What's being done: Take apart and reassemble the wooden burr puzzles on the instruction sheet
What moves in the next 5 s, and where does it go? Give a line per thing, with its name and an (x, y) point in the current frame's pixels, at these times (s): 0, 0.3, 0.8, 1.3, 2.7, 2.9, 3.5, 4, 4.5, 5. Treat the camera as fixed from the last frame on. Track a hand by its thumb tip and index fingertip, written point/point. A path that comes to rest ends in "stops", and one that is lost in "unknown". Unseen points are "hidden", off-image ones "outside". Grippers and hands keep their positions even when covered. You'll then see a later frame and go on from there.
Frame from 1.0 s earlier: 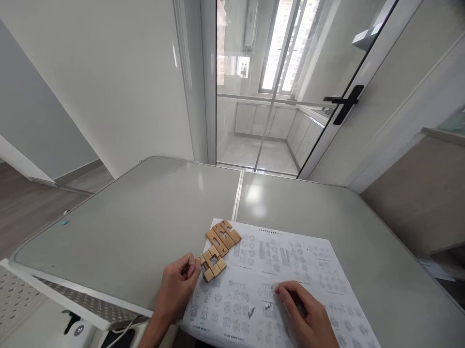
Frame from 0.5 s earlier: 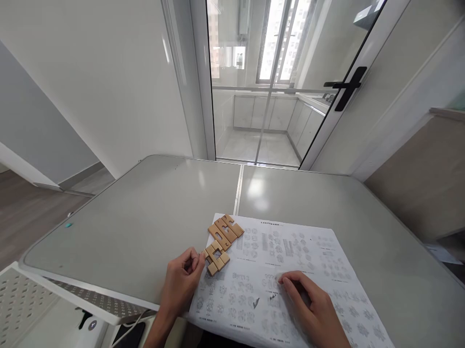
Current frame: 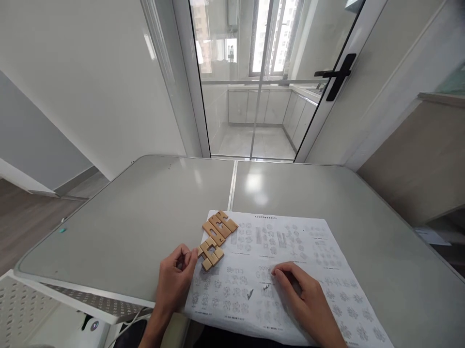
dark wooden slat with oval slot: (214, 233) (214, 233) (215, 230) (221, 222) (242, 228) (255, 238) (260, 255) (255, 254) (254, 245) (253, 237)
dark wooden slat with side notch: (220, 226) (220, 226) (222, 223) (230, 218) (251, 225) (265, 235) (280, 248) (276, 244) stops
dark wooden slat marked 3: (227, 221) (227, 221) (230, 219) (237, 216) (254, 225) (266, 235) (282, 243) (282, 247) stops
left hand: (196, 249)/(184, 267) (216, 245)/(209, 234) (225, 238)/(218, 213) (230, 231)/(227, 205) (257, 239)/(253, 217) (269, 254)/(266, 227) (271, 275)/(274, 234) (257, 269)/(265, 240) (250, 254)/(256, 243) (248, 243)/(254, 240)
right hand: (277, 272)/(273, 278) (277, 270)/(272, 278) (278, 269)/(272, 277) (278, 268)/(274, 277) (278, 268)/(273, 276) (279, 267)/(274, 275) (289, 264)/(285, 251) (283, 262)/(281, 248) (288, 263)/(287, 248) (291, 259)/(285, 253)

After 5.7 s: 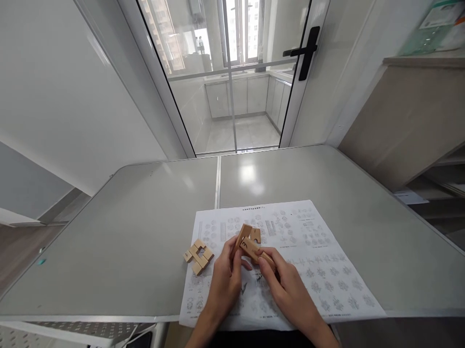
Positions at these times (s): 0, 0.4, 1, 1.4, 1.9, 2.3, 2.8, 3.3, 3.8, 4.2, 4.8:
dark wooden slat with oval slot: (241, 238) (245, 238) (249, 240) (252, 240) (251, 242) (262, 250) (259, 250) (254, 249) (232, 243) (248, 251) (262, 259)
dark wooden slat with side notch: (256, 236) (256, 236) (256, 236) (256, 236) (256, 236) (256, 236) (256, 236) (256, 236) (255, 249) (269, 246) (266, 253)
dark wooden slat marked 3: (252, 249) (254, 251) (256, 252) (256, 254) (258, 256) (251, 245) (247, 245) (245, 245) (233, 248) (241, 250) (254, 253)
left hand: (243, 249)/(244, 236) (241, 253)/(243, 236) (241, 258)/(247, 237) (244, 261)/(249, 237) (241, 260)/(248, 239) (252, 268)/(260, 247) (249, 268)/(257, 250) (243, 266)/(251, 249) (226, 256)/(233, 243) (254, 269)/(246, 250) (259, 273)/(260, 258)
right hand: (260, 259)/(254, 260) (262, 261)/(253, 259) (265, 260)/(256, 261) (262, 260)/(255, 257) (264, 262)/(261, 284) (260, 260)/(259, 282) (258, 265)/(253, 275) (255, 268)/(251, 274) (254, 266)/(250, 232) (268, 257)/(274, 232) (267, 263)/(271, 242)

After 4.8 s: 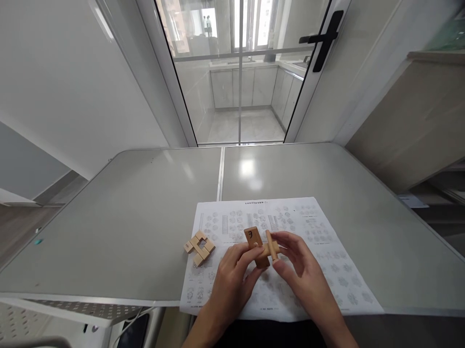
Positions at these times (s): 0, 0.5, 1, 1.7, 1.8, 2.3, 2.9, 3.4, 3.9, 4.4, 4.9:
dark wooden slat with oval slot: (264, 251) (258, 258) (265, 262) (269, 271) (269, 270) (266, 267) (268, 268) (269, 263) (300, 225) (317, 209) (316, 210)
dark wooden slat with side notch: (271, 246) (264, 251) (271, 254) (275, 260) (276, 260) (272, 259) (267, 266) (268, 262) (300, 224) (315, 208) (316, 208)
dark wooden slat marked 3: (256, 246) (251, 246) (259, 249) (268, 264) (268, 263) (265, 260) (263, 260) (265, 254) (298, 221) (312, 204) (315, 206)
left hand: (260, 265)/(263, 250) (261, 267)/(236, 228) (268, 275)/(247, 231) (274, 286)/(261, 245) (279, 294)/(262, 244) (274, 284)/(258, 238) (275, 282)/(260, 238) (280, 290)/(261, 238) (271, 278)/(253, 233) (266, 276)/(264, 242) (266, 273)/(267, 245)
right hand: (271, 256)/(274, 235) (263, 265)/(268, 240) (272, 262)/(274, 245) (280, 263)/(275, 253) (281, 262)/(275, 253) (277, 262)/(272, 252) (268, 269)/(267, 258) (268, 265)/(270, 251) (299, 226)/(307, 218) (312, 207)/(323, 206) (317, 205)/(325, 203)

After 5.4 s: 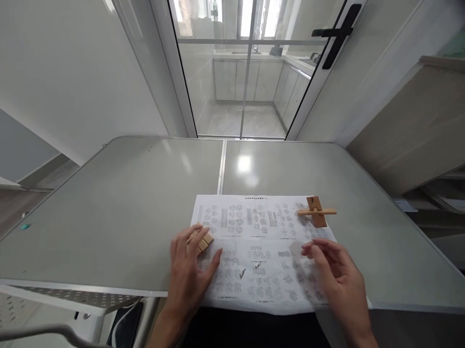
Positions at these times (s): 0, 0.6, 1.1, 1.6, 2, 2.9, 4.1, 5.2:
light notched wooden block marked 1: (194, 245) (195, 244) (251, 254) (242, 248) (240, 244) (257, 223) (240, 240) (245, 257)
light notched wooden block marked 2: (202, 245) (203, 239) (259, 251) stops
light notched wooden block marked 3: (208, 238) (209, 232) (264, 246) (265, 248) (268, 245) (248, 246) (242, 245) (242, 243)
left hand: (216, 247)/(211, 230) (213, 243)/(198, 217) (266, 265)/(264, 223) (246, 263)/(245, 233) (241, 255)/(242, 228) (233, 250)/(236, 234) (243, 256)/(241, 224) (255, 283)/(246, 232)
right hand: (314, 248)/(313, 242) (297, 249)/(295, 246) (277, 263)/(271, 247) (268, 262)/(261, 233) (265, 258)/(267, 228) (242, 264)/(252, 230) (247, 247)/(247, 257) (254, 234)/(255, 250)

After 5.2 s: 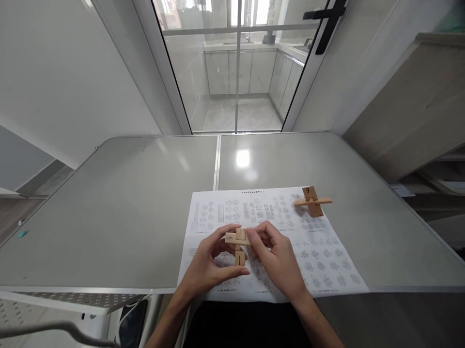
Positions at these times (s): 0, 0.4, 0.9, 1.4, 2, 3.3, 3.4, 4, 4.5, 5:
light notched wooden block marked 1: (240, 251) (229, 235) (230, 235) (231, 238) (233, 241) (244, 252) (241, 252) (245, 257) (283, 216) (295, 212)
light notched wooden block marked 2: (250, 246) (250, 246) (259, 235) (241, 234) (242, 234) (248, 250) (243, 251) (249, 258) (283, 214) (296, 215)
light notched wooden block marked 3: (238, 238) (227, 225) (228, 226) (226, 230) (227, 231) (242, 243) (239, 243) (239, 253) (287, 214) (296, 210)
left hand: (251, 276)/(241, 228) (238, 246)/(225, 217) (239, 246)/(226, 218) (240, 249)/(229, 221) (241, 253)/(229, 222) (254, 276)/(243, 233) (252, 277)/(240, 232) (255, 281)/(247, 239) (246, 255)/(238, 220) (241, 247)/(243, 230)
right hand: (248, 229)/(251, 244) (255, 242)/(257, 236) (257, 246)/(253, 240) (243, 245)/(245, 231) (244, 245)/(248, 232) (253, 247)/(246, 231) (253, 244)/(244, 235) (255, 245)/(254, 263) (284, 221)/(285, 228) (279, 226)/(277, 231)

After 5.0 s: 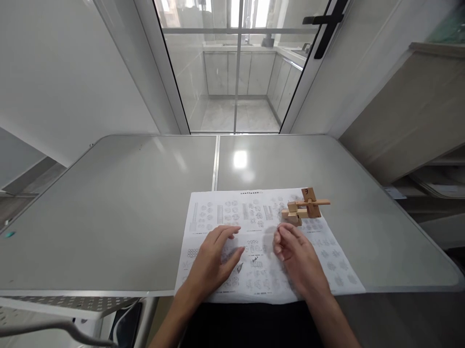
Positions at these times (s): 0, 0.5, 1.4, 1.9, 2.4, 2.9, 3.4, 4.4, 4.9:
left hand: (240, 248)/(243, 231) (240, 247)/(245, 240) stops
right hand: (279, 227)/(277, 232) (254, 245)/(251, 251) (254, 247)/(249, 251) (254, 247)/(250, 252) (254, 247)/(250, 252) (254, 246)/(250, 253) (253, 246)/(249, 252) (326, 222)/(323, 223) (323, 196)/(321, 198)

